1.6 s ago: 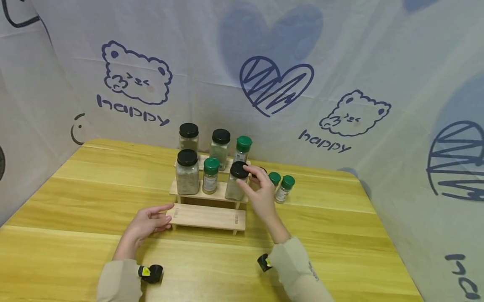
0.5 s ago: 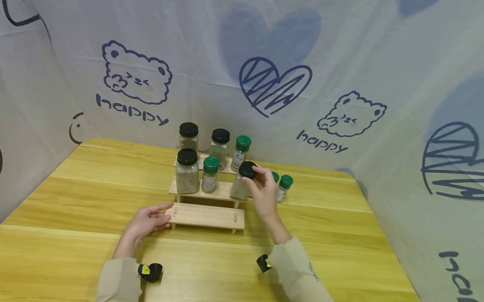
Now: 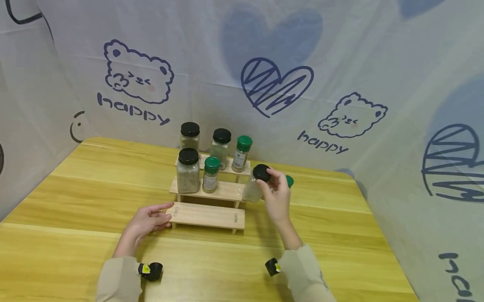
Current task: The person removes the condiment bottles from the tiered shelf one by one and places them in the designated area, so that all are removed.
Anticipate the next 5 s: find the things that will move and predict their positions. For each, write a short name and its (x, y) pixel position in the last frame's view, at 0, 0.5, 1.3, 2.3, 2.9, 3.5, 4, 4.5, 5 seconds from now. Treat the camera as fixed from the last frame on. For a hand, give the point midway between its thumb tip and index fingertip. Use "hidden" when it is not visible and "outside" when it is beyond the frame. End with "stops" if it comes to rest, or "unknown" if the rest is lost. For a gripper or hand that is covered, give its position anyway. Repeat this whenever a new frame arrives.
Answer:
small black-capped spice jar: (256, 184) (263, 187) (258, 196) (255, 199) (254, 197) (258, 194) stops
right hand: (260, 173) (267, 177) (262, 187) (260, 191) (260, 189) (255, 182) (244, 179) (234, 178) (228, 174)

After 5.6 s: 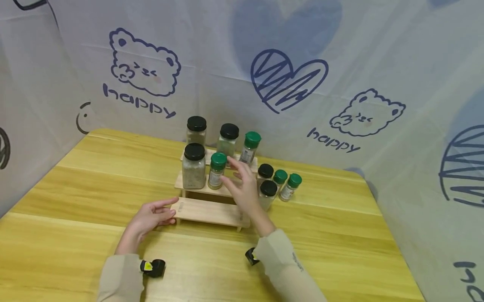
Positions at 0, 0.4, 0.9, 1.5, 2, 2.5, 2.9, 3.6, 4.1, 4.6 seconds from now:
green-capped spice bottle: (216, 171) (216, 173) (219, 173) (227, 178) (235, 187) (246, 194) (255, 199) (273, 208) (284, 209) (284, 205)
right hand: (224, 166) (220, 165) (221, 166) (229, 168) (238, 176) (251, 184) (259, 189) (278, 199) (288, 200) (286, 196)

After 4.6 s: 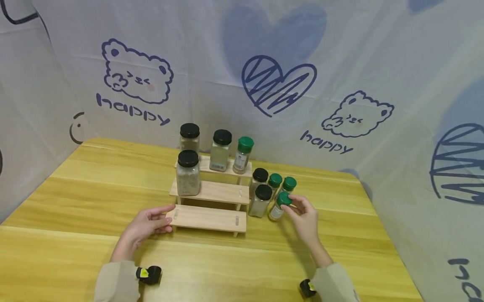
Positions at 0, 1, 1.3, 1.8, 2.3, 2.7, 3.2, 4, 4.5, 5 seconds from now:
right hand: (281, 198) (276, 193) (277, 193) (280, 195) (281, 203) (269, 208) (253, 207) (228, 191) (213, 172) (200, 163)

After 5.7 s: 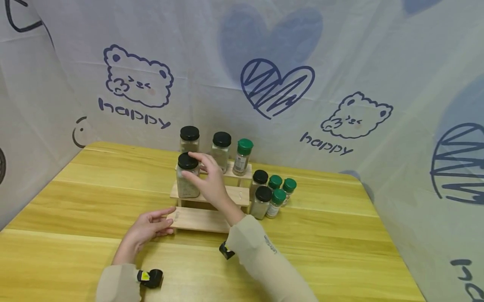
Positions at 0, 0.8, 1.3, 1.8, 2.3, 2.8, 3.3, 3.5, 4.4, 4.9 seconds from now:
large black-capped spice jar: (188, 176) (189, 176) (194, 178) (202, 184) (209, 188) (221, 195) (230, 201) (235, 204) (253, 211) (265, 217)
right hand: (187, 162) (188, 164) (194, 165) (202, 170) (211, 174) (223, 180) (233, 187) (237, 190) (257, 201) (270, 206)

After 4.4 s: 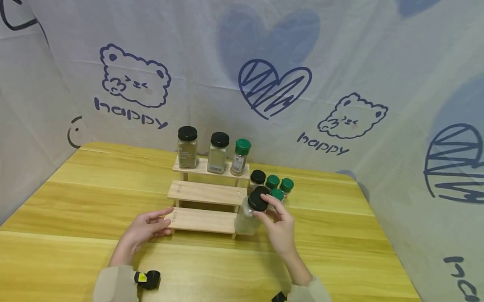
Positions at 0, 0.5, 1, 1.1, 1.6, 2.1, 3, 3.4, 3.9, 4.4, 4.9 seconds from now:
large black-capped spice jar: (251, 211) (263, 217) (278, 221) (281, 220) (293, 214) (293, 210) (288, 205) stops
right hand: (255, 202) (267, 207) (281, 209) (285, 208) (295, 202) (295, 198) (289, 195) (288, 194) (288, 195) (292, 195) (295, 197)

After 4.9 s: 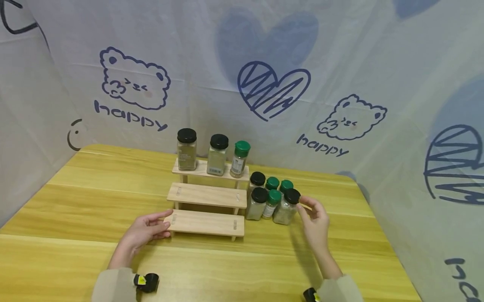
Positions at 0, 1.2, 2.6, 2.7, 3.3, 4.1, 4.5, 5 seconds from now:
green-capped spice bottle: (239, 159) (239, 159) (239, 159) (238, 159) (239, 159) (245, 162) (249, 168) (258, 178)
right hand: (295, 199) (266, 189) (239, 150) (239, 150) (239, 149) (246, 151) (252, 155) (261, 168)

